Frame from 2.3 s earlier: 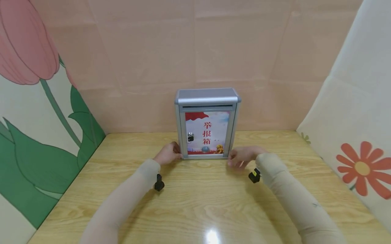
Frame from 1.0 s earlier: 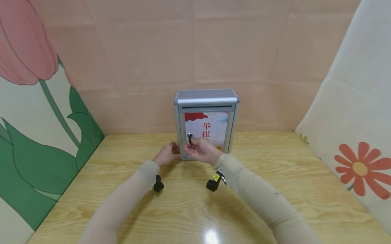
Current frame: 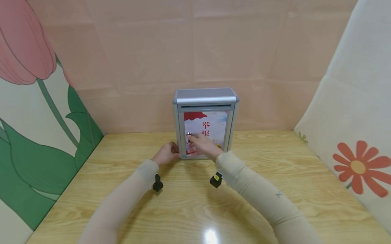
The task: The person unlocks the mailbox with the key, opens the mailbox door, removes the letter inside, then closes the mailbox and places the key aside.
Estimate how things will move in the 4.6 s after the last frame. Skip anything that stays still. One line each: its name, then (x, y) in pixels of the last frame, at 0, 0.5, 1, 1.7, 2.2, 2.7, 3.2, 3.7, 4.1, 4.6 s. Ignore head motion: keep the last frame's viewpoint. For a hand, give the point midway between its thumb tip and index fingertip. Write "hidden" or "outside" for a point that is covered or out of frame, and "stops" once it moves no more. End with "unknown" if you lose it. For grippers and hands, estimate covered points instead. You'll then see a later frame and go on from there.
mailbox door with red lettering: (205, 131) (205, 132) (206, 134) (208, 136) (211, 140) (216, 142) (220, 144) stops
small black-headed key: (189, 138) (189, 140) (190, 143) (194, 148) (201, 154) (211, 160) (218, 162) stops
left hand: (186, 153) (186, 154) (186, 153) (187, 153) (186, 154) (186, 154) (186, 154) (204, 150) (206, 128) (212, 132)
right hand: (195, 139) (195, 140) (197, 141) (201, 150) (209, 157) (219, 162) (226, 165) stops

